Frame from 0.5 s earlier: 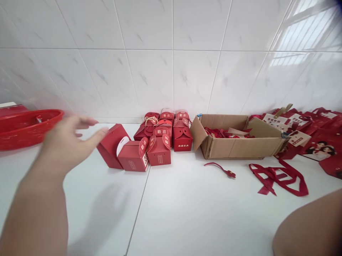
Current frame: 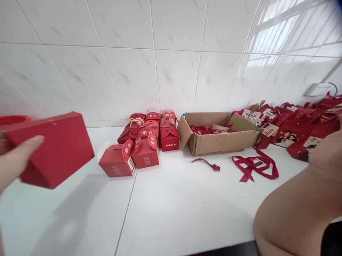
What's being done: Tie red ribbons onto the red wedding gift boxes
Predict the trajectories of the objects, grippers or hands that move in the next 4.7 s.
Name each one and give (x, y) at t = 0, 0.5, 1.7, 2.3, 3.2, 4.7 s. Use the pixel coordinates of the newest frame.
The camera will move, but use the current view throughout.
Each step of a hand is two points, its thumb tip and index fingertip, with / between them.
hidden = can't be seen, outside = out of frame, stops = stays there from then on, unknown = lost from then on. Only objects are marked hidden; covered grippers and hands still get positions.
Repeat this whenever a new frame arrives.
plain red flat gift box: (135, 162) (183, 173) (192, 167) (192, 167) (190, 168) (189, 168)
white printed wedding card: (221, 128) (221, 128) (226, 129) (204, 119) (191, 160) (188, 159)

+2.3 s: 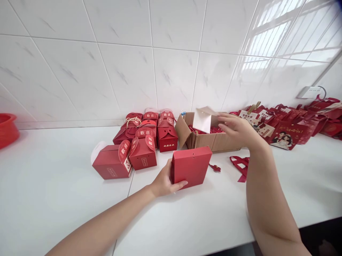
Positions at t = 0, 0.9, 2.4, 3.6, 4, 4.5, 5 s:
plain red flat gift box: (191, 168) (189, 169) (188, 170) (184, 169) stops
white printed wedding card: (203, 119) (191, 161) (188, 160) stops
left hand: (186, 183)/(181, 161) (186, 180)/(181, 156) (177, 156)/(179, 154) (171, 155)/(172, 144) (176, 149)/(176, 147) (182, 152)/(177, 144) (181, 152)/(180, 148)
right hand: (221, 125)/(212, 121) (205, 146)/(198, 143) (199, 152)/(188, 150) (194, 151)/(190, 153) (193, 153)/(188, 153) (192, 153)/(187, 154) (192, 153)/(185, 153)

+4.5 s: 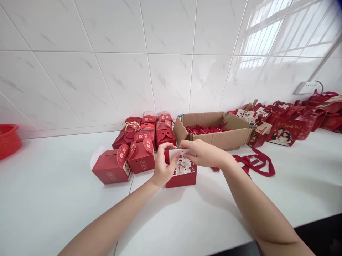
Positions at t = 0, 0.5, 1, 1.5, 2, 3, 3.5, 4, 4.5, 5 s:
red handle strap with flower: (215, 169) (215, 169) (215, 169) (215, 169) (215, 169) (215, 169) (215, 169) (208, 164) (207, 167) (204, 170)
left hand: (178, 153)/(173, 146) (178, 154)/(177, 150) (177, 154)/(177, 150) stops
right hand: (189, 154)/(184, 155) (188, 154)/(182, 155) (186, 155)/(186, 155) (187, 154)/(184, 155) (187, 154)/(185, 155) (187, 155)/(185, 155) (226, 161)/(221, 164) (219, 166)/(216, 167) (216, 169)/(213, 168) (210, 175)/(212, 171)

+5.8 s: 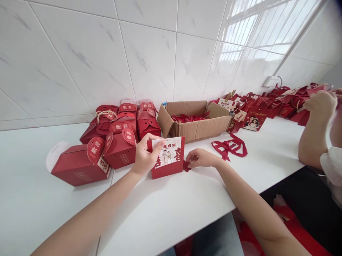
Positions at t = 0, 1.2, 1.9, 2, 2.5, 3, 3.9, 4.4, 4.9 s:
plain red flat gift box: (167, 159) (167, 159) (168, 159) (168, 159) (167, 159) (169, 162) (180, 174) (183, 174) (184, 173)
white printed wedding card: (167, 153) (167, 153) (168, 153) (168, 153) (167, 153) (170, 156) (181, 169) (184, 169) (185, 168)
red handle strap with flower: (187, 164) (205, 155) hidden hidden (199, 154) hidden (208, 165) (221, 166) (223, 167)
left hand: (165, 142)/(160, 143) (164, 142)/(160, 144) (165, 142)/(159, 144) (165, 142)/(159, 144) (164, 142)/(160, 144) (168, 145)/(163, 148) (182, 146)/(185, 147) (185, 147)/(189, 151) (183, 146)/(185, 151)
right hand: (190, 167)/(187, 164) (195, 143)/(196, 141) (199, 147)/(203, 148) (198, 147)/(203, 149) (194, 149)/(198, 150) (197, 150)/(198, 150) (188, 156)/(187, 156) stops

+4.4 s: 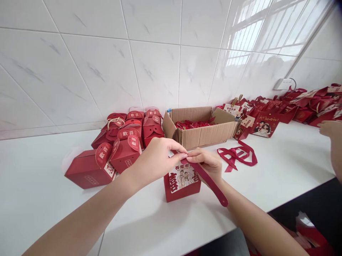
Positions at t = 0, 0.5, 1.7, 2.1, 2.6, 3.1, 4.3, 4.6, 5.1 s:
plain red flat gift box: (182, 182) (183, 182) (182, 181) (182, 181) (180, 184) (182, 177) (184, 166) stops
white printed wedding card: (183, 177) (184, 176) (183, 175) (183, 175) (181, 180) (183, 178) (188, 166) (188, 166) (186, 168)
red handle strap with flower: (207, 179) (208, 179) (213, 178) (214, 182) (210, 190) (213, 190) (207, 156) (205, 156) (203, 169)
left hand: (185, 154)/(190, 158) (183, 153)/(186, 159) (182, 164)/(179, 164) (183, 165)/(179, 166) (181, 176)/(181, 172) (191, 176)/(187, 170) (190, 178)/(187, 179) (189, 177)/(187, 178) (190, 177)/(187, 176)
right hand: (188, 162)/(187, 163) (188, 161)/(188, 163) (187, 166)/(189, 167) (188, 167)/(189, 168) (190, 170)/(197, 164) (191, 172)/(201, 169) (206, 153)/(227, 143) (211, 153)/(208, 145) (199, 163)/(194, 160)

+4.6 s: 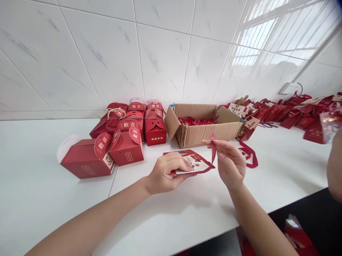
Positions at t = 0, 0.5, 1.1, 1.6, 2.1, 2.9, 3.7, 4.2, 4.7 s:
plain red flat gift box: (188, 162) (186, 162) (186, 164) (185, 163) (185, 164) (186, 167) (186, 168) (183, 167) (179, 159)
white printed wedding card: (192, 164) (191, 165) (186, 166) (184, 165) (184, 166) (186, 167) (185, 168) (183, 165) (180, 151)
red handle strap with flower: (213, 154) (210, 168) (207, 170) (205, 174) (204, 176) (203, 171) (202, 172) (196, 157) (188, 136)
left hand: (194, 175)/(191, 175) (194, 175)/(191, 173) (193, 175)/(182, 167) (194, 174)/(192, 168) (193, 173)/(193, 169) (191, 167)/(190, 164) (190, 167)/(195, 165) (190, 159)/(189, 157) (178, 162)/(172, 147)
right hand: (219, 152)/(217, 143) (205, 161)/(201, 158) (201, 165)/(196, 164) (201, 169)/(194, 171) (195, 172)/(191, 165) (203, 170)/(191, 164) (196, 170)/(191, 164) (193, 160)/(199, 138) (184, 154)/(185, 144)

